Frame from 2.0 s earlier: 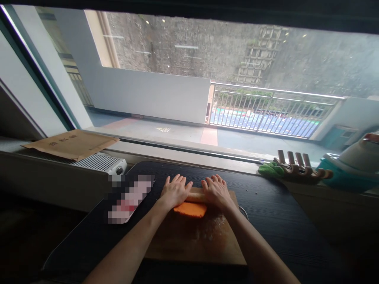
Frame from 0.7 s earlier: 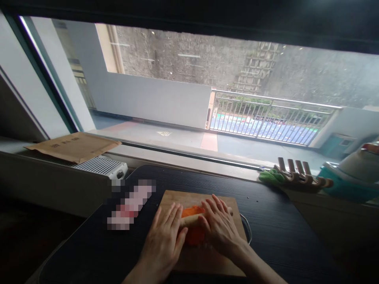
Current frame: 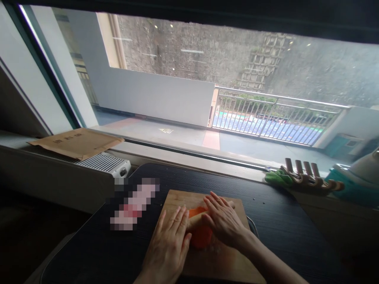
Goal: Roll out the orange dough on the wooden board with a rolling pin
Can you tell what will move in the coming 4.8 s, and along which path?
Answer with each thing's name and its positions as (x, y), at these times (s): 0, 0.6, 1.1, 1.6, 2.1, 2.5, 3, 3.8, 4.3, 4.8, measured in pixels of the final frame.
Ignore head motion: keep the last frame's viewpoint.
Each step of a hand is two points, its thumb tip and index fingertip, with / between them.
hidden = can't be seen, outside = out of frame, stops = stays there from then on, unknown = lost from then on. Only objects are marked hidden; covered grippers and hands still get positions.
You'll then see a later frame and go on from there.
wooden rolling pin: (195, 222) (201, 231) (239, 229) (208, 209) (189, 221) (183, 210) (186, 210) (194, 241) (239, 234) (235, 222)
orange dough: (200, 228) (200, 228) (201, 236) (194, 232) (194, 232) (194, 232) (194, 232) (194, 232) (195, 233) (195, 222)
left hand: (188, 233)/(190, 212) (183, 234)/(191, 214) (196, 216)/(194, 218) (171, 210)/(173, 204) (176, 235)/(183, 216) (172, 222)/(176, 205) (176, 219)/(179, 203) (172, 226)/(179, 212) (201, 211)/(202, 207) (194, 204)/(189, 203)
right hand: (202, 214)/(202, 199) (216, 238)/(205, 225) (252, 240)/(244, 226) (220, 214)/(211, 208) (192, 210)/(190, 203) (186, 194)/(187, 189) (195, 199)/(198, 192) (207, 254)/(201, 229) (258, 251)/(245, 238) (257, 246)/(247, 233)

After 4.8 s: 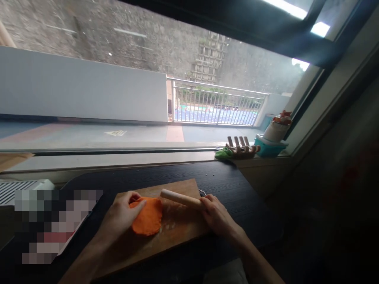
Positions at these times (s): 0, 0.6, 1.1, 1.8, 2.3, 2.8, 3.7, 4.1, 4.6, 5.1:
wooden rolling pin: (189, 201) (132, 205) (135, 213) (137, 212) (136, 216) (140, 248) (178, 199) (144, 207) (143, 213) (144, 211)
orange dough: (147, 216) (141, 221) (141, 221) (141, 221) (141, 221) (141, 221) (144, 229) stops
left hand: (146, 200)/(143, 202) (119, 210)/(122, 206) (122, 221)/(128, 209) (130, 220)/(131, 204) (131, 224)/(133, 206) (131, 202)/(140, 194) (132, 217)/(128, 214) (129, 211)/(134, 201) (128, 221)/(134, 206) (132, 220)/(135, 202)
right hand: (207, 211)/(199, 206) (145, 191)/(143, 189) (152, 195)/(152, 201) (151, 195)/(158, 187) (149, 202)/(158, 188) (177, 236)/(163, 230) (195, 206)/(187, 202) (157, 196)/(155, 197) (155, 214)/(157, 203) (155, 214)/(160, 201)

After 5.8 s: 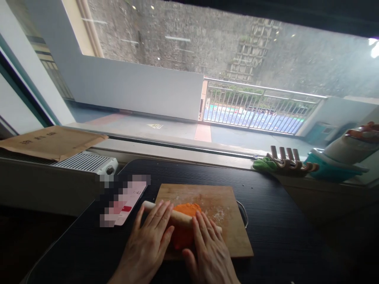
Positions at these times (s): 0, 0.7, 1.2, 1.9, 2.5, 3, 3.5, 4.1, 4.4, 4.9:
wooden rolling pin: (181, 219) (179, 217) (217, 201) (216, 200) (182, 208) stops
orange dough: (185, 225) (185, 225) (186, 224) (186, 211) (181, 212) stops
left hand: (172, 225)/(176, 203) (155, 228)/(162, 212) (182, 214)/(180, 207) (173, 221)/(175, 214) (170, 226)/(175, 216) (108, 234)/(110, 220) (110, 237)/(113, 221) (108, 236)/(110, 220) (111, 229)/(111, 214) (140, 208)/(138, 196)
right hand: (186, 239)/(192, 212) (198, 238)/(188, 218) (230, 215)/(223, 203) (228, 214)/(221, 201) (190, 198)/(188, 197) (189, 203)/(186, 202) stops

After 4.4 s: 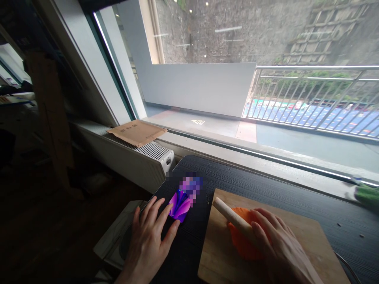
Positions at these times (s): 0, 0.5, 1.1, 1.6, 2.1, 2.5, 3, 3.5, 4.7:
left hand: (174, 221)/(174, 205) (196, 207)/(194, 193) (174, 210)/(171, 194) (172, 218)/(169, 202) (173, 220)/(170, 203) (179, 215)/(176, 198) (182, 213)/(179, 197) (176, 211)/(171, 194) (182, 214)/(173, 190)

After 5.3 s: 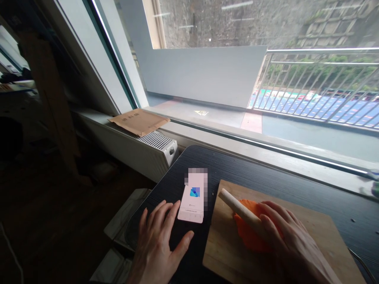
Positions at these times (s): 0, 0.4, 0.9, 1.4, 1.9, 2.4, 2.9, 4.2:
left hand: (186, 229)/(180, 204) (191, 237)/(196, 214) (198, 239)/(201, 214) (184, 219)/(187, 199) (190, 207)/(187, 190) (191, 204)/(186, 187) (186, 206)/(183, 190) (192, 204)/(189, 187)

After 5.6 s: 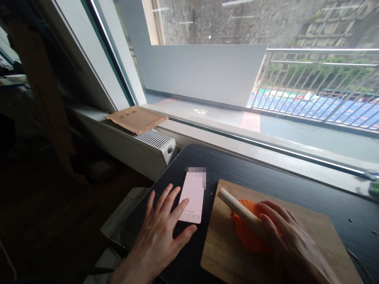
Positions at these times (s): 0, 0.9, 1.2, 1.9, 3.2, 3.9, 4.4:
left hand: (191, 225)/(190, 201) (195, 220)/(192, 196) (194, 218)/(190, 193) (189, 213)/(186, 189) (203, 189)/(196, 172) (207, 215)/(202, 193) (192, 212)/(189, 187)

